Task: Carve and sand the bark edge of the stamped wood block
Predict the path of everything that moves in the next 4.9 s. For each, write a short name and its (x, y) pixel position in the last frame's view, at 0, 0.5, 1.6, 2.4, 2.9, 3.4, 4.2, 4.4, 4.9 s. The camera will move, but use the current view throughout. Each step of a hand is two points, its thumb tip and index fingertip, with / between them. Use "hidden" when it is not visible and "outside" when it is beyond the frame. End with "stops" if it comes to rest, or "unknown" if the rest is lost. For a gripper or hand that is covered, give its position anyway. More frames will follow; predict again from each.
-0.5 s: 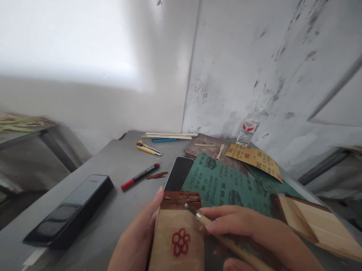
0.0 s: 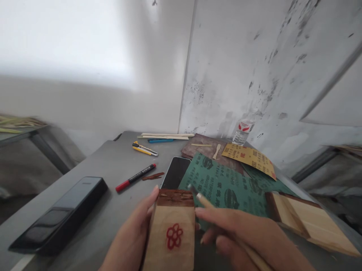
wood block with red flower stamp: (173, 231) (177, 236) (176, 248) (183, 265) (180, 258) stops
green-backed sandpaper sheet with dark red grit: (222, 188) (222, 188) (239, 160) (216, 167) (229, 180) stops
wooden-handled carving tool: (226, 226) (216, 228) hidden (237, 179) (213, 195) (207, 185) (210, 192) (209, 188) (209, 189)
left hand: (167, 186)/(194, 200) (183, 193)/(201, 200) (191, 203)/(188, 204) (193, 214)/(194, 214) (175, 202)/(173, 177) unknown
right hand: (220, 232)/(197, 210) (208, 235)/(191, 209) (256, 174)/(244, 165) (229, 180)/(222, 171) (206, 209)/(199, 190) (213, 210)/(200, 190) (203, 213)/(198, 193) (204, 215)/(199, 194) (205, 217)/(198, 195)

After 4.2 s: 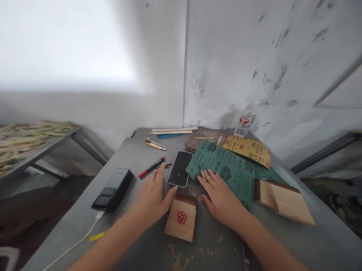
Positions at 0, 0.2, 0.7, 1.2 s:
left hand: (173, 185)/(168, 166) (166, 179)/(163, 169) (179, 167)/(179, 167) (179, 167)/(180, 167)

